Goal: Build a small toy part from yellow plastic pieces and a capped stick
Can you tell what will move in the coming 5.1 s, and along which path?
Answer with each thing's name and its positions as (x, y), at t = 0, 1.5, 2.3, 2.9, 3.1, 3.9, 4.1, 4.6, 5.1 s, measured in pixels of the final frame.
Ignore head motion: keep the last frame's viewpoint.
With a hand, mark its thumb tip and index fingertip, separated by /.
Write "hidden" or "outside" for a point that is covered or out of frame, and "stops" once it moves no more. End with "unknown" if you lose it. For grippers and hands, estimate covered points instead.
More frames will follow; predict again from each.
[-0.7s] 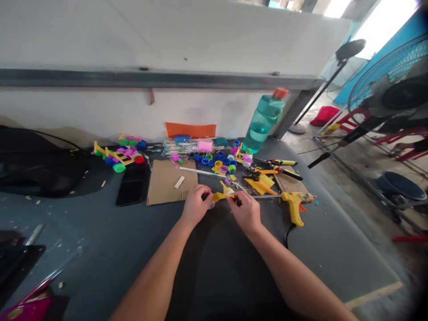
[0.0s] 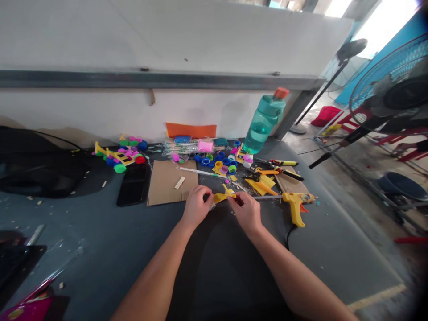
yellow plastic strip: (222, 197) (230, 201) (229, 193) (231, 195) (231, 194) (232, 192) (232, 193) (232, 195) (226, 194)
wooden stick with white caps: (223, 194) (162, 177) stops
left hand: (210, 194)/(212, 197) (164, 183)/(159, 179) (215, 191)/(217, 200) (219, 198)/(216, 208) (220, 200)/(219, 210) (224, 204)/(221, 213) (223, 205)/(220, 213) (223, 203)/(220, 210) (216, 197)/(214, 204)
right hand: (231, 197)/(232, 200) (235, 203)/(235, 209) (233, 193)/(232, 199) (221, 203)/(223, 199) (221, 203)/(222, 201) (223, 199)/(226, 204) (224, 199)/(227, 203) (226, 197)/(230, 201) (237, 189)/(237, 196)

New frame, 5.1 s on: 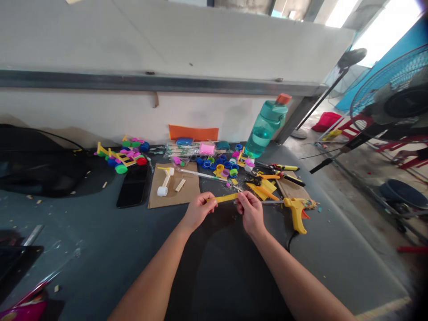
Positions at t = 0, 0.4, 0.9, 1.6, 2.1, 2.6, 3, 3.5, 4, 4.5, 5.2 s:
yellow plastic strip: (227, 198) (225, 198) (219, 194) (218, 197) (206, 190) (214, 198) (214, 199) (217, 200) (218, 199) (216, 198) (213, 197)
left hand: (217, 201)/(215, 208) (216, 198)/(215, 206) (207, 189)/(207, 199) (223, 204)/(221, 207) (213, 195)/(211, 200) (217, 198)/(219, 208) (213, 193)/(220, 208) (209, 190)/(208, 201) (220, 196)/(217, 201) (219, 196)/(216, 198) (212, 190)/(209, 197)
right hand: (239, 193)/(238, 200) (235, 196)/(234, 203) (232, 197)/(229, 204) (224, 207)/(227, 211) (229, 207)/(229, 208) (224, 204)/(228, 212) (225, 205)/(228, 213) (227, 201)/(226, 210) (227, 202)/(224, 206) (226, 203)/(224, 207) (223, 205)/(223, 210)

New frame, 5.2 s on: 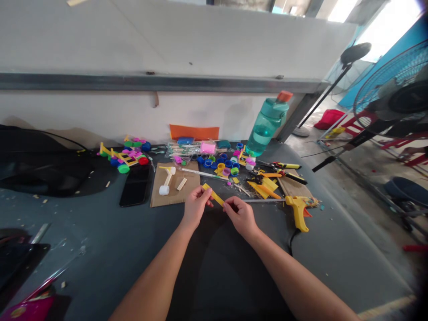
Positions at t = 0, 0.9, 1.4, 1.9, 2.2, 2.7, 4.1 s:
yellow plastic strip: (215, 195) (218, 193) (219, 192) (215, 192) (217, 197) (217, 196) (227, 197)
left hand: (213, 189)/(210, 196) (222, 197)/(220, 203) (223, 199)/(221, 205) (223, 200)/(222, 203) (221, 200)/(222, 200) (218, 194)/(220, 202) (218, 199)/(217, 197)
right hand: (224, 204)/(224, 208) (226, 202)/(224, 207) (225, 204)/(223, 208) (224, 205)/(225, 210) (227, 201)/(227, 207) (228, 199)/(229, 206) (235, 195)/(234, 194)

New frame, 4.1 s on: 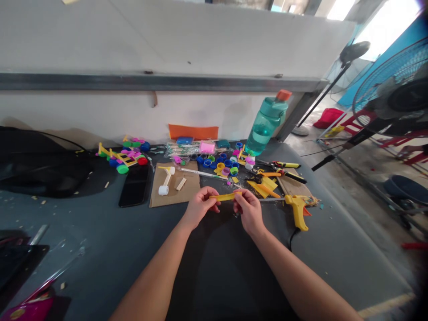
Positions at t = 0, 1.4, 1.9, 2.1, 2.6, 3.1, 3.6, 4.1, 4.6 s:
yellow plastic strip: (227, 197) (229, 201) (227, 198) (230, 198) (241, 195) (232, 194) (234, 195) (232, 194) (223, 198)
left hand: (218, 198)/(217, 196) (221, 207)/(219, 208) (220, 204)/(216, 207) (221, 205)/(219, 208) (217, 202)/(214, 204) (221, 202)/(220, 205) (222, 205)/(221, 208) (224, 205)/(220, 208) (222, 202)/(219, 206)
right hand: (234, 195)/(234, 193) (232, 204)/(232, 204) (242, 193)/(241, 196) (227, 201)/(228, 202) (235, 198)/(236, 201) (229, 197)/(230, 203) (227, 199)/(228, 203) (224, 201)/(227, 204) (225, 206)/(228, 210)

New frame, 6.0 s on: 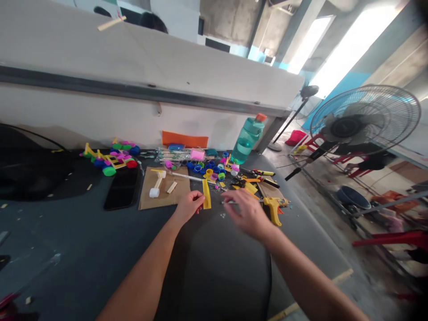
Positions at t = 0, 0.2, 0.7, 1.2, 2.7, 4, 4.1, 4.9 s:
yellow plastic strip: (207, 194) (207, 194) (206, 194) (202, 189) (198, 190) stops
yellow and black snips: (259, 176) (259, 176) (261, 176) (275, 191) (217, 221) stops
right hand: (230, 202)/(223, 194) (258, 178)/(254, 173) (265, 185)/(262, 174) (270, 196)/(269, 194) (216, 230)/(216, 235) (215, 229)/(218, 236) stops

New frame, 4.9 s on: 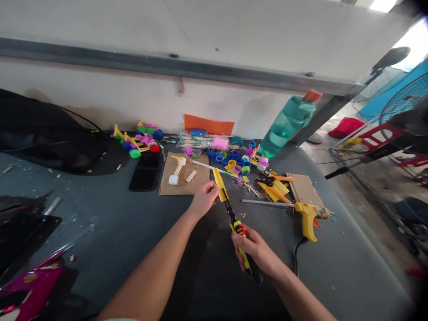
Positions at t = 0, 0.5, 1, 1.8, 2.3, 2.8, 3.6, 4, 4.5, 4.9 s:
yellow plastic strip: (220, 185) (222, 187) (222, 187) (224, 189) (223, 190) (223, 191) (225, 192) (225, 193) stops

